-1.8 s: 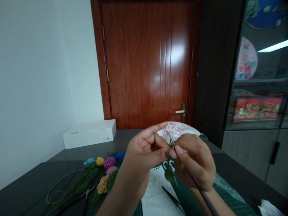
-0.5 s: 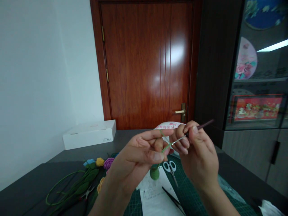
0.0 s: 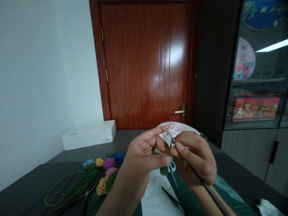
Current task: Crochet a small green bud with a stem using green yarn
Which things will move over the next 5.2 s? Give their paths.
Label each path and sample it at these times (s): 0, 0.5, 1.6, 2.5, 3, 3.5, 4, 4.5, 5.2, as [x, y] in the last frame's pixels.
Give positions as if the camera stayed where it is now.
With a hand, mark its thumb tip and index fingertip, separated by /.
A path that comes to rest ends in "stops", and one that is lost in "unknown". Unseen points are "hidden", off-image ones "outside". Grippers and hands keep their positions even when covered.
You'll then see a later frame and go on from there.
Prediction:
dark-handled crochet hook: [196, 176] [180, 129] [180, 133] [186, 135] [198, 134] [195, 180] [184, 130] [197, 178] [179, 130]
green crocheted bud with stem: [164, 169] [173, 175] [164, 168] [173, 176] [169, 195] [159, 173] [154, 178] [164, 181] [170, 173]
left hand: [177, 156]/[172, 129] [173, 154]/[173, 131] [167, 139]/[157, 120] [172, 149]/[165, 121] [166, 154]/[174, 130] [179, 154]/[172, 128] [170, 154]/[172, 135] [180, 157]/[174, 131] [171, 146]/[164, 122]
right hand: [174, 148]/[172, 151] [179, 121]/[182, 137] [171, 127]/[175, 137] [178, 132]/[181, 139] [195, 130]/[193, 137] [174, 146]/[171, 151] [182, 122]/[185, 139] [174, 146]/[172, 150] [176, 124]/[178, 140]

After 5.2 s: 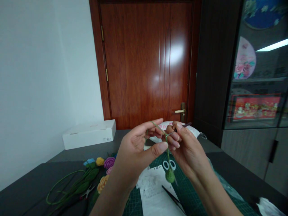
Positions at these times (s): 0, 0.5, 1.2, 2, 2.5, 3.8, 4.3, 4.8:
dark-handled crochet hook: [178, 129] [185, 136] [187, 132] [197, 132] [187, 171] [193, 125] [182, 128] [201, 170]
green crocheted bud with stem: [170, 172] [163, 165] [143, 179] [159, 190] [174, 179] [172, 152] [161, 167] [161, 193]
left hand: [171, 145]/[164, 122] [167, 140]/[158, 122] [166, 149]/[169, 134] [164, 156]/[172, 134] [175, 151]/[167, 125] [165, 147]/[169, 130] [172, 140]/[153, 110] [174, 147]/[169, 126]
right hand: [175, 123]/[178, 139] [172, 132]/[178, 139] [186, 126]/[186, 140] [193, 128]/[191, 139] [173, 145]/[170, 149] [180, 123]/[185, 124] [173, 128]/[175, 129] [171, 144]/[172, 148]

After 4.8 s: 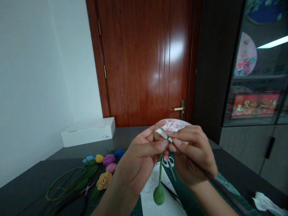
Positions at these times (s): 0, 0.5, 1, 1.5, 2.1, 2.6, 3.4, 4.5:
dark-handled crochet hook: [200, 168] [183, 126] [204, 134] [193, 172] [192, 131] [208, 132] [215, 145] [172, 127]
green crocheted bud with stem: [159, 190] [149, 187] [154, 191] [162, 164] [153, 167] [151, 189] [161, 206] [150, 159]
left hand: [172, 145]/[168, 123] [167, 146]/[161, 117] [166, 147]/[168, 122] [174, 145]/[162, 117] [173, 145]/[166, 117] [168, 154]/[176, 128] [174, 160]/[179, 129] [166, 133]/[160, 119]
right hand: [170, 142]/[170, 145] [180, 123]/[181, 134] [193, 131]/[193, 134] [169, 139]/[172, 142] [178, 127]/[183, 134] [200, 130]/[199, 134] [191, 143]/[193, 144] [171, 120]/[173, 131]

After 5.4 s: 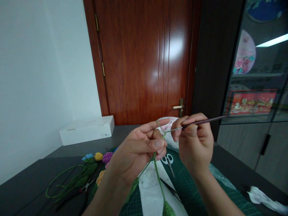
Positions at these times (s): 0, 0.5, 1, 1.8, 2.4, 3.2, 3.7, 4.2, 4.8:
dark-handled crochet hook: [194, 124] [194, 155] [191, 123] [194, 123] [181, 123] [194, 133] [189, 131] [196, 126] [204, 145]
green crocheted bud with stem: [166, 203] [172, 181] [149, 185] [170, 175] [159, 189] [162, 208] [161, 208] [152, 199] [161, 186]
left hand: [168, 144]/[172, 123] [170, 137]/[161, 114] [168, 148]/[176, 131] [173, 130]/[181, 113] [165, 132]/[155, 112] [170, 143]/[169, 121] [173, 143]/[161, 114] [168, 148]/[173, 122] [178, 153]/[179, 124]
right hand: [186, 123]/[186, 126] [165, 134]/[172, 138] [189, 117]/[190, 128] [183, 120]/[185, 123] [170, 123]/[172, 125] [181, 134]/[180, 133] [172, 129]/[181, 134] [194, 122]/[192, 131] [181, 141]/[185, 142]

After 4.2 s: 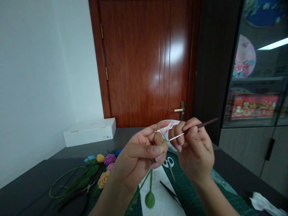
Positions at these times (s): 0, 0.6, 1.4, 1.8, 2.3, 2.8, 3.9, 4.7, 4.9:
dark-handled crochet hook: [192, 130] [198, 147] [200, 156] [182, 130] [193, 146] [188, 131] [192, 168] [193, 135] [186, 162]
green crocheted bud with stem: [150, 195] [159, 184] [161, 203] [154, 175] [163, 186] [150, 187] [161, 204] [155, 187] [179, 178]
left hand: [165, 149]/[171, 125] [175, 154]/[177, 127] [176, 151]/[173, 126] [166, 153]/[172, 128] [173, 155]/[174, 127] [173, 148]/[163, 115] [182, 154]/[172, 123] [178, 151]/[168, 120] [180, 151]/[167, 121]
right hand: [190, 126]/[188, 134] [178, 143]/[181, 144] [171, 141]/[172, 143] [180, 121]/[186, 134] [176, 140]/[180, 143] [174, 128]/[180, 134] [173, 138]/[173, 141] [176, 129]/[184, 135] [171, 136]/[171, 141]

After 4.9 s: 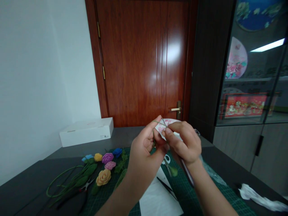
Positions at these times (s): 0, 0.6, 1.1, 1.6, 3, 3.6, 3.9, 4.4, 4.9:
dark-handled crochet hook: [179, 155] [174, 125] [182, 120] [186, 117] [182, 118] [168, 122] [163, 125] [167, 142] [162, 176]
green crocheted bud with stem: [172, 170] [150, 172] [171, 175] [168, 160] [173, 156] [163, 158] [158, 160] [152, 182] [147, 195]
white-handled scissors: [167, 164] [167, 164] [167, 164] [167, 164] [167, 164] [167, 164] [167, 164] [167, 164] [173, 168]
left hand: [174, 146]/[163, 119] [164, 150]/[168, 125] [175, 152]/[166, 120] [170, 162]/[174, 154] [174, 162]/[176, 149] [159, 131]/[159, 121] [156, 130]/[150, 115] [152, 145]/[149, 134] [147, 172]/[146, 155]
right hand: [166, 132]/[166, 136] [174, 117]/[177, 131] [172, 119]/[172, 121] [181, 113]/[180, 116] [177, 112]/[177, 117] [167, 117]/[168, 121] [162, 120]/[163, 124] [157, 141]/[158, 144] unknown

